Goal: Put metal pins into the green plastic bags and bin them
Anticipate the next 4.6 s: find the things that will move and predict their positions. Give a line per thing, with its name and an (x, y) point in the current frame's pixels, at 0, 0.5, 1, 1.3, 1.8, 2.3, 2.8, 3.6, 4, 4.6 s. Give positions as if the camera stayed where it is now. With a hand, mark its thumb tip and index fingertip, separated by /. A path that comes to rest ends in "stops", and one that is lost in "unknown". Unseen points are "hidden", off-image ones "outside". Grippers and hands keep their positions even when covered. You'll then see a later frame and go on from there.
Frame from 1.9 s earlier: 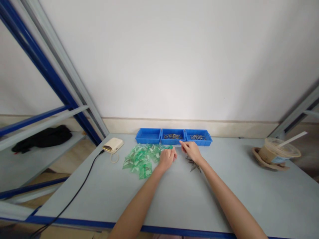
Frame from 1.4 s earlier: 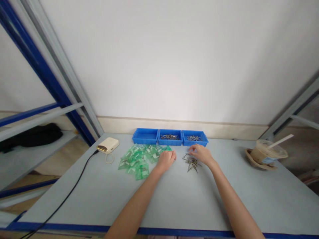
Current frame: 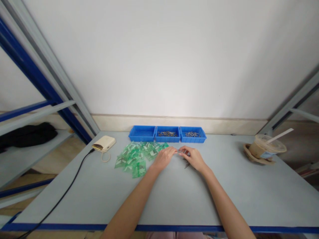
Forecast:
metal pin: (178, 152) (179, 152) (179, 152) (180, 152) (179, 152) (179, 153) (168, 144) (169, 146) (174, 148) (175, 150)
left hand: (176, 152)/(176, 154) (176, 153)/(176, 153) (177, 153)/(176, 154) (176, 153)/(175, 155) (176, 153)/(175, 156) (176, 152)/(173, 161) (161, 141)/(162, 153) (168, 145)/(167, 145) (172, 150)/(172, 151) (173, 150)/(173, 151)
right hand: (180, 153)/(180, 153) (181, 152)/(180, 153) (180, 152)/(180, 155) (180, 153)/(179, 154) (180, 152)/(181, 157) (179, 154)/(179, 156) (169, 144)/(168, 145) (171, 148)/(170, 149) (177, 149)/(175, 148) (178, 149)/(176, 151)

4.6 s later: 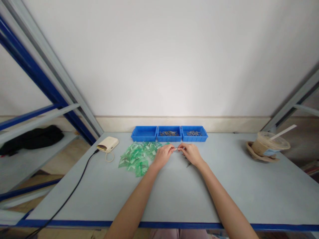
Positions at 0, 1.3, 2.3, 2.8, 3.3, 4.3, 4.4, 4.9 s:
metal pin: (176, 149) (175, 148) (176, 149) (174, 147) (178, 140) hidden hidden hidden
left hand: (174, 149)/(174, 150) (175, 148)/(174, 150) (175, 149)/(173, 152) (171, 144)/(169, 154) (170, 144)/(169, 154) (176, 150)/(176, 151) stops
right hand: (179, 148)/(178, 150) (178, 150)/(176, 149) (178, 149)/(176, 150) (175, 145)/(175, 150) (179, 141)/(178, 140) (180, 150)/(179, 150) stops

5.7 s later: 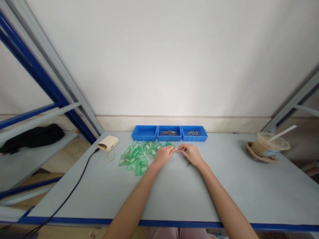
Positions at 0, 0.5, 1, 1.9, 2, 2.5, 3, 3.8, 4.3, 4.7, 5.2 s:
metal pin: (177, 149) (177, 149) (178, 149) (180, 135) hidden hidden hidden hidden hidden hidden hidden
left hand: (176, 149)/(174, 153) (176, 149)/(174, 152) (177, 150)/(175, 151) (174, 149)/(171, 155) (175, 149)/(172, 156) (178, 153)/(178, 147) (179, 153)/(179, 153) (178, 152)/(179, 152) stops
right hand: (179, 151)/(178, 150) (179, 150)/(178, 150) (179, 149)/(178, 151) (181, 133)/(181, 133) (186, 146)/(186, 145) (184, 150)/(184, 149) (181, 153)/(180, 146) (183, 150)/(182, 151) (182, 151)/(180, 151) stops

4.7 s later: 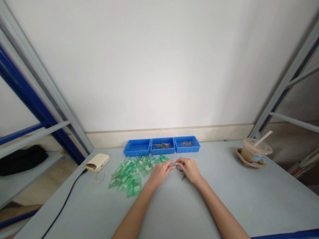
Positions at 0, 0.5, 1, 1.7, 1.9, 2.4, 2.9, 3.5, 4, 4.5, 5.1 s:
left hand: (173, 166)/(173, 166) (171, 164)/(172, 165) (172, 164)/(173, 166) (173, 165)/(173, 168) (174, 166)/(174, 165) (173, 165)/(173, 166) (168, 159)/(166, 170) (164, 158)/(164, 167) (170, 165)/(172, 165) stops

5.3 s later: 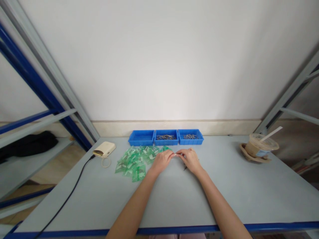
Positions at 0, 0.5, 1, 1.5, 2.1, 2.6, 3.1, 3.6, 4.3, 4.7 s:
metal pin: hidden hidden hidden hidden hidden hidden hidden (180, 149) (173, 152) (173, 153)
left hand: (174, 155)/(174, 155) (173, 154)/(173, 155) (173, 154)/(173, 155) (174, 154)/(173, 157) (172, 150)/(170, 161) (171, 150)/(170, 158) (167, 147)/(168, 156) (173, 153)/(173, 148) (171, 154)/(171, 155) (172, 154)/(172, 155)
right hand: (177, 154)/(176, 155) (178, 154)/(177, 155) (178, 154)/(176, 155) (177, 155)/(175, 155) (173, 155)/(172, 157) (171, 158)/(170, 157) (174, 131)/(173, 128) (182, 150)/(182, 150) (174, 152)/(174, 153) (175, 152)/(173, 153)

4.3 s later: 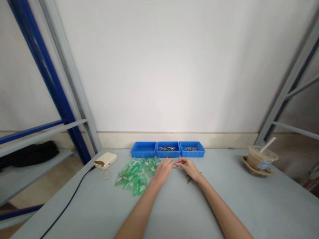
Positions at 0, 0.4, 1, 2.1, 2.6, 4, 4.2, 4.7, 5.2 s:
metal pin: (176, 164) (176, 164) (176, 165) (169, 192) (171, 147) hidden hidden hidden hidden
left hand: (174, 165)/(174, 167) (175, 165)/(175, 167) (175, 165)/(174, 166) (168, 157)/(166, 164) (168, 159)/(167, 164) (176, 167)/(175, 169) (177, 167)/(175, 167) stops
right hand: (177, 163)/(176, 165) (178, 163)/(176, 164) (178, 165)/(176, 163) (170, 193)/(169, 186) (172, 148)/(172, 149) (180, 165)/(179, 165) stops

